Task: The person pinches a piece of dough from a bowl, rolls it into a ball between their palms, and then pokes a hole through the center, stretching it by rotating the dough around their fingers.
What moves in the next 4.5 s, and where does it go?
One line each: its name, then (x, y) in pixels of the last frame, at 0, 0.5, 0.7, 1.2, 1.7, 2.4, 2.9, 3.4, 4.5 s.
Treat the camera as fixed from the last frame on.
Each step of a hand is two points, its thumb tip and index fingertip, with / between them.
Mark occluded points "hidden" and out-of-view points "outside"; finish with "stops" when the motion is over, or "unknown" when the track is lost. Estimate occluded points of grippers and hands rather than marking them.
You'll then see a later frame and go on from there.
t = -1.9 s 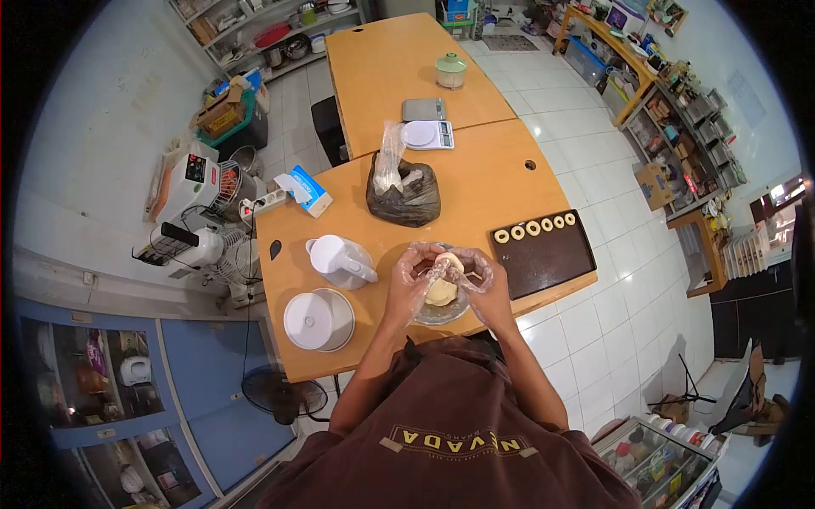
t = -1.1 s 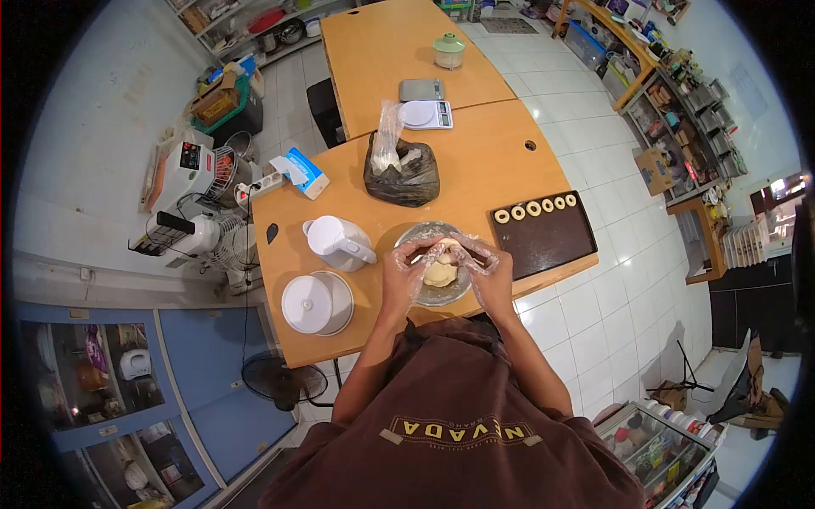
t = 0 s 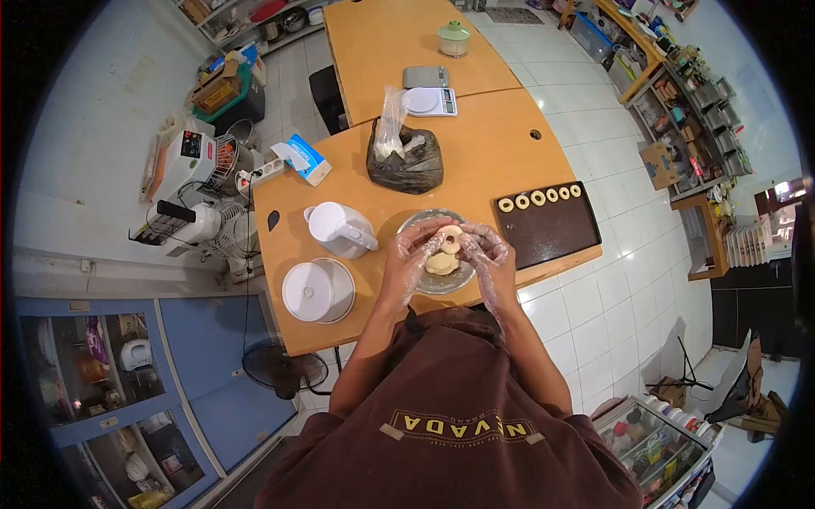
left hand: (445, 236)/(451, 223) (443, 241)/(452, 230) (444, 245)/(449, 231) (444, 247)/(446, 234) (441, 244)/(439, 236) (439, 244)/(437, 234) (434, 247)/(427, 224) (436, 250)/(433, 235) (441, 246)/(442, 232)
right hand: (462, 240)/(460, 229) (468, 242)/(465, 234) (467, 244)/(462, 241) (457, 251)/(459, 241) (458, 247)/(459, 234) (445, 249)/(449, 229) (443, 254)/(444, 236) (448, 251)/(448, 235) (463, 248)/(458, 236)

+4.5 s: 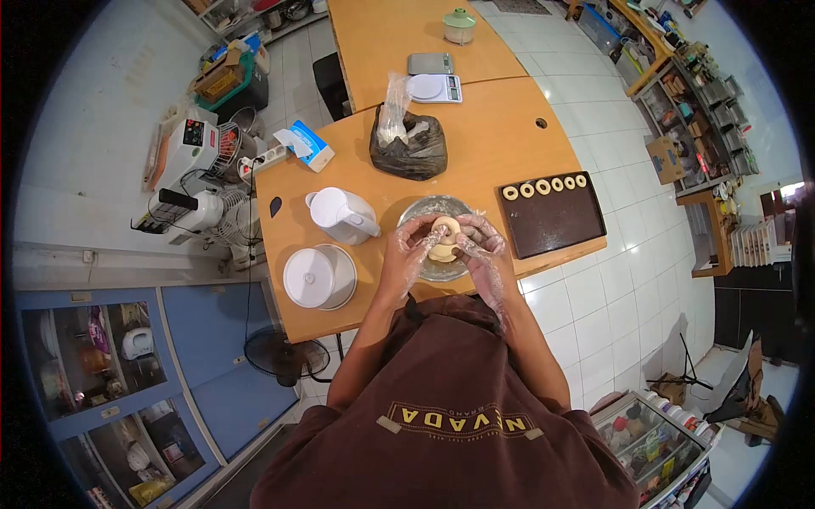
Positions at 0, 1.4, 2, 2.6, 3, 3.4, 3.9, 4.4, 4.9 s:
right hand: (465, 234)/(460, 222) (457, 239)/(459, 221) (459, 237)/(463, 226) (460, 236)/(463, 226) (460, 235)/(459, 226) (454, 238)/(457, 217) (453, 241)/(456, 224) (448, 242)/(447, 226) (456, 237)/(458, 221)

